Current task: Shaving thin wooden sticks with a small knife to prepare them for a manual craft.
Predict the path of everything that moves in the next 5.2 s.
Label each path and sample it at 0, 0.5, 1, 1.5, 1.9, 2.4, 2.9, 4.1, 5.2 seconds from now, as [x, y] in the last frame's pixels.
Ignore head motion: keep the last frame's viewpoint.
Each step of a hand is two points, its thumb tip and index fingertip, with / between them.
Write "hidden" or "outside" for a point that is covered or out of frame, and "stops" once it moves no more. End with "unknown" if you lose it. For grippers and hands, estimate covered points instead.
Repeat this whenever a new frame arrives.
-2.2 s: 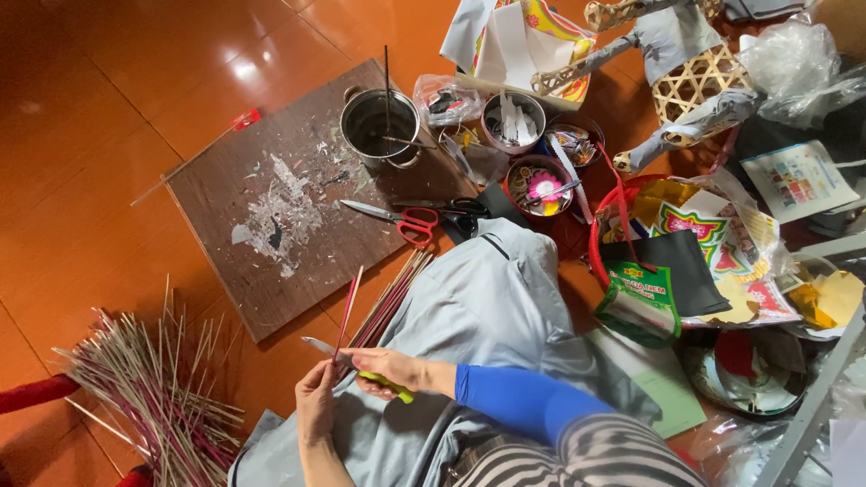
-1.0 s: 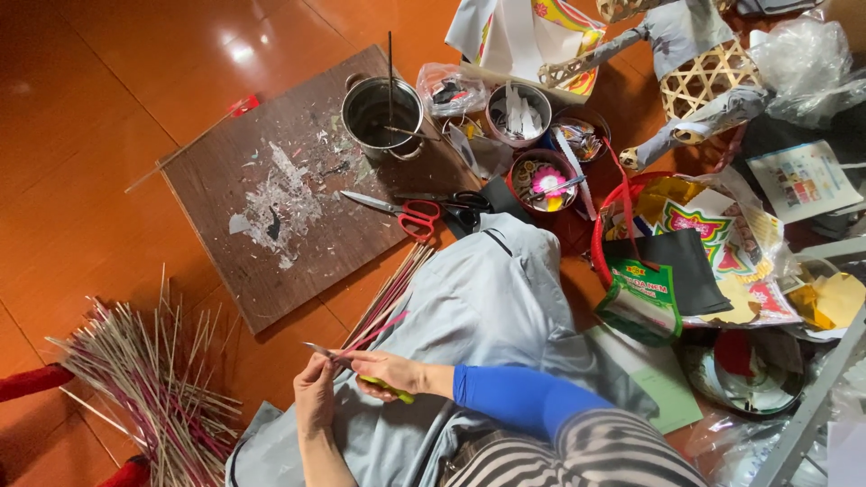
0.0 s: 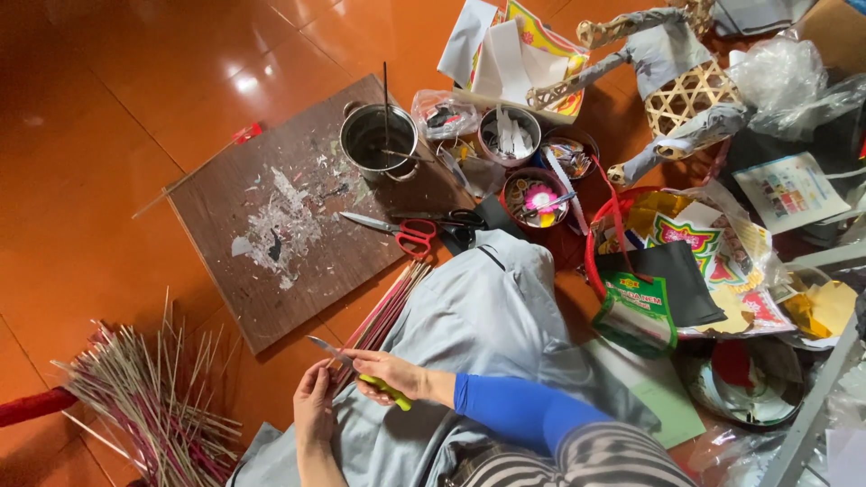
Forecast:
small knife with yellow-green handle: [359, 372] [356, 380] [358, 387] [344, 385] [344, 385] [344, 378] [363, 368] stops
thin red-dyed wooden stick: [336, 361] [331, 369] [335, 378] [341, 425] [350, 422] [339, 407] [359, 340] [377, 315] [373, 312]
left hand: [322, 369]/[327, 359] [322, 369]/[329, 360] [324, 374]/[330, 366] [338, 373]/[338, 359] [346, 373]/[344, 359] [340, 369]/[344, 359] [321, 368]/[326, 361] [319, 370]/[327, 367] [332, 366]/[339, 360]
right hand: [355, 361]/[334, 353] [352, 375]/[330, 363] [352, 382]/[330, 368] [352, 389]/[332, 375] [354, 391]/[334, 374] [351, 386]/[329, 372] [359, 357]/[338, 351] [360, 358]/[339, 356] [356, 356]/[340, 367]

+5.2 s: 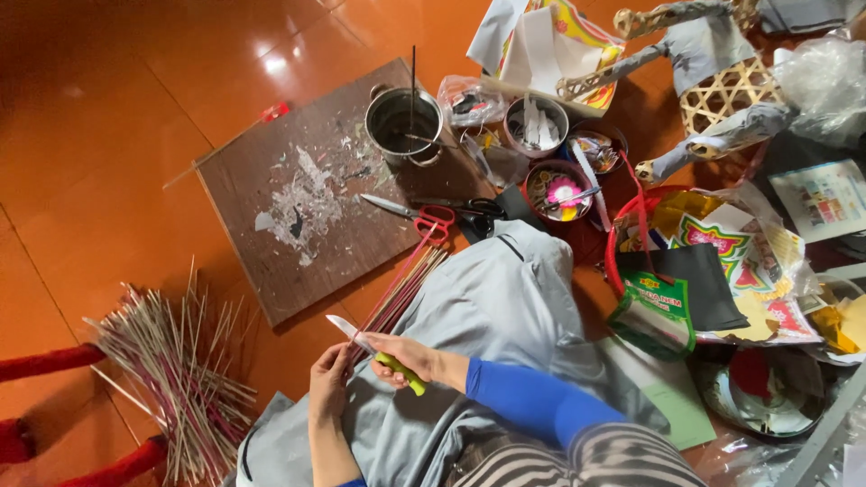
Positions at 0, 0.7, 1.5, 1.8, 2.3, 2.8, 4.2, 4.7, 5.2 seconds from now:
small knife with yellow-green handle: [375, 353] [375, 354] [387, 305] [382, 305] [453, 222] [424, 239] [421, 264] [420, 271] [402, 278]
thin red-dyed wooden stick: [388, 298] [339, 354] [386, 374] [390, 375] [376, 381] [146, 415] hidden hidden hidden
thin pale wooden stick: hidden hidden hidden hidden hidden hidden [348, 305] [319, 325] [293, 350]
left hand: [345, 347]/[352, 342] [336, 350]/[339, 338] [380, 378]/[396, 381] [388, 381]/[398, 390] [384, 403]/[396, 405] [155, 414]/[150, 408] [295, 345]/[285, 343] [206, 387]/[206, 378] [260, 368]/[254, 361]
right hand: [370, 338]/[354, 348] [369, 348]/[351, 339] [382, 300]/[388, 269] [396, 299]/[384, 288] [433, 219]/[431, 220] [407, 246]/[402, 242] [399, 270]/[405, 269] [412, 285]/[404, 280] [392, 283]/[383, 271]

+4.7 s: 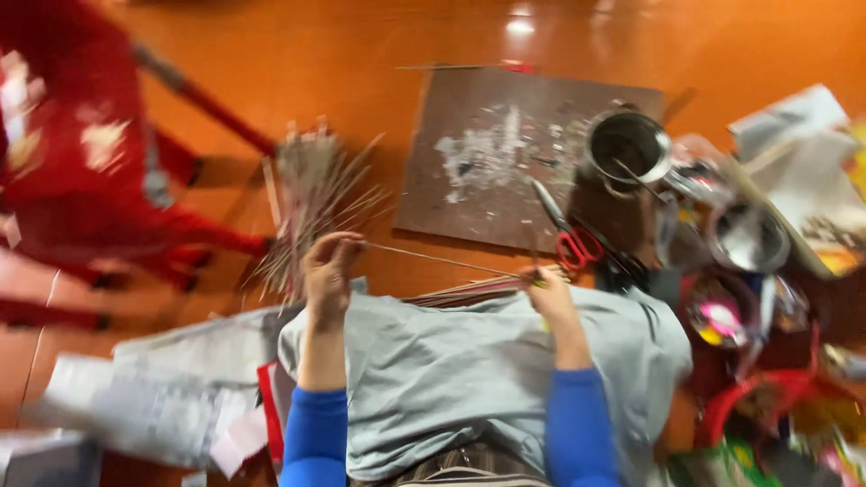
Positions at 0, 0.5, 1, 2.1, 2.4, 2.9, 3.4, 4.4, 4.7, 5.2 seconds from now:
small knife with yellow-green handle: [539, 279] [525, 273] [515, 276] [515, 274] [513, 275] [514, 275] [514, 276] [476, 282] [481, 283] [474, 292]
thin pale wooden stick: [440, 258] [423, 264] [416, 271] [420, 275] [410, 274] [421, 282] [416, 277] [438, 280] stops
left hand: [346, 241]/[350, 235] [393, 258]/[395, 250] [387, 261]/[388, 256] [396, 267]/[397, 250] [387, 260]/[389, 251] [391, 267]/[394, 255] [393, 263]/[397, 251] [414, 264]/[418, 255] [421, 260]/[425, 249] [422, 259]/[426, 251]
right hand: [523, 284]/[519, 275] [515, 271]/[513, 256] [505, 276]/[502, 260] [506, 274]/[502, 261] [504, 274]/[498, 262] [505, 274]/[498, 264] [507, 274]/[501, 262] [485, 280]/[463, 264] [489, 280]/[463, 266] [476, 292]/[455, 280]

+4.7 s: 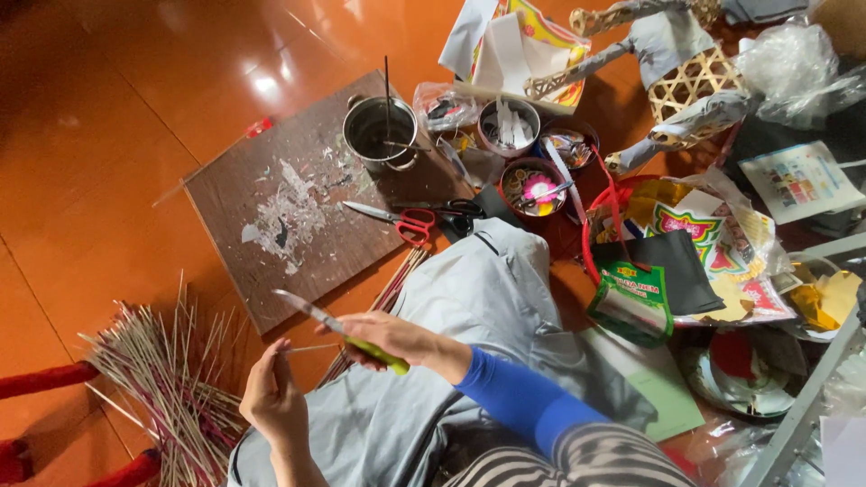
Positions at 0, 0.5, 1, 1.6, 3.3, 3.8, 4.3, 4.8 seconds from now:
small knife with yellow-green handle: [342, 331] [342, 344] [331, 375] [311, 378] [330, 361] [328, 372] [376, 368] [368, 324]
thin pale wooden stick: [311, 348] [309, 351] [291, 354] [286, 370] hidden [311, 367] [294, 370] [274, 373]
left hand: [280, 353]/[277, 342] [280, 353]/[277, 344] [284, 355]/[278, 348] [290, 360]/[283, 353] outside/[294, 486] [320, 366]/[307, 344] [313, 343]/[309, 329] [334, 324]/[331, 302]
right hand: [345, 325]/[318, 329] [341, 344]/[320, 346] [329, 373]/[298, 351] [314, 383]/[286, 346] [333, 370]/[306, 341] [331, 377]/[300, 353] [353, 354]/[321, 324] [376, 321]/[348, 299]

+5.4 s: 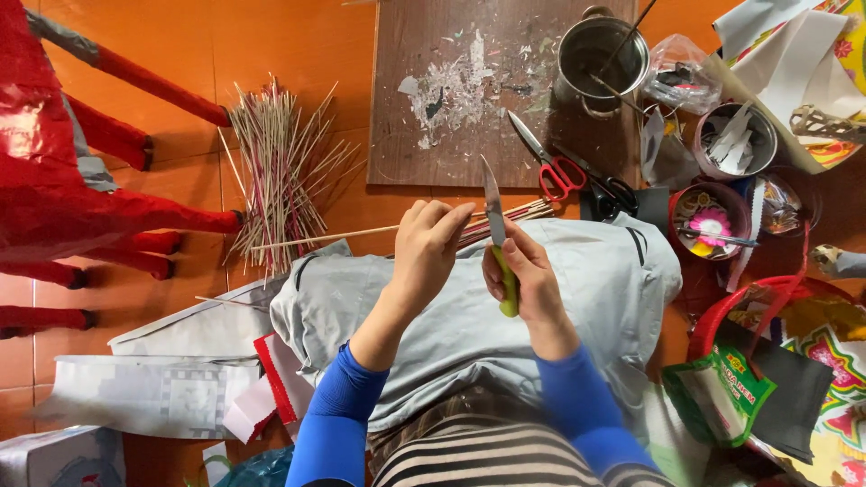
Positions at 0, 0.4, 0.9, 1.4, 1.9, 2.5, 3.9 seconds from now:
small knife with yellow-green handle: [498, 237] [508, 234] [502, 257] [491, 264] [474, 270] [472, 281] [471, 285]
thin pale wooden stick: [365, 231] [367, 229] [381, 232] [386, 230] [390, 229] [396, 238] [405, 249]
left hand: [464, 222]/[471, 206] [463, 225]/[469, 210] [472, 238]/[478, 223] [463, 243]/[469, 234] [436, 246]/[437, 241] [420, 256]/[425, 250] [434, 273]/[433, 274]
right hand: [509, 240]/[485, 213] [519, 236]/[494, 209] [522, 260]/[486, 235] [510, 266]/[477, 257] [492, 274]/[455, 251] [487, 284]/[446, 252] [489, 286]/[461, 260]

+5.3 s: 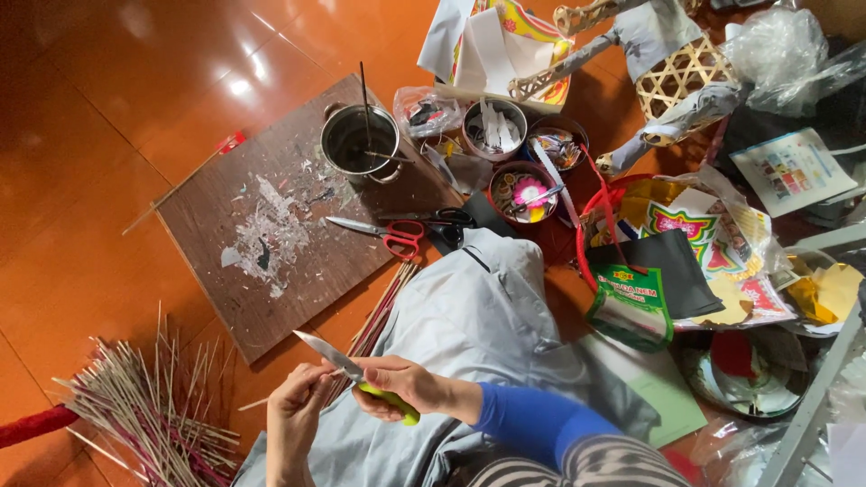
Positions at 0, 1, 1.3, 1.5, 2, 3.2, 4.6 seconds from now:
thin pale wooden stick: [291, 390] [309, 392] [331, 380] [335, 373] [341, 374] [358, 344] [374, 297]
right hand: [369, 365]/[323, 369] [364, 363]/[319, 365] [360, 360]/[324, 366] [365, 358]/[326, 366] [364, 361]/[330, 369] [353, 362]/[324, 376] [349, 367]/[324, 381]

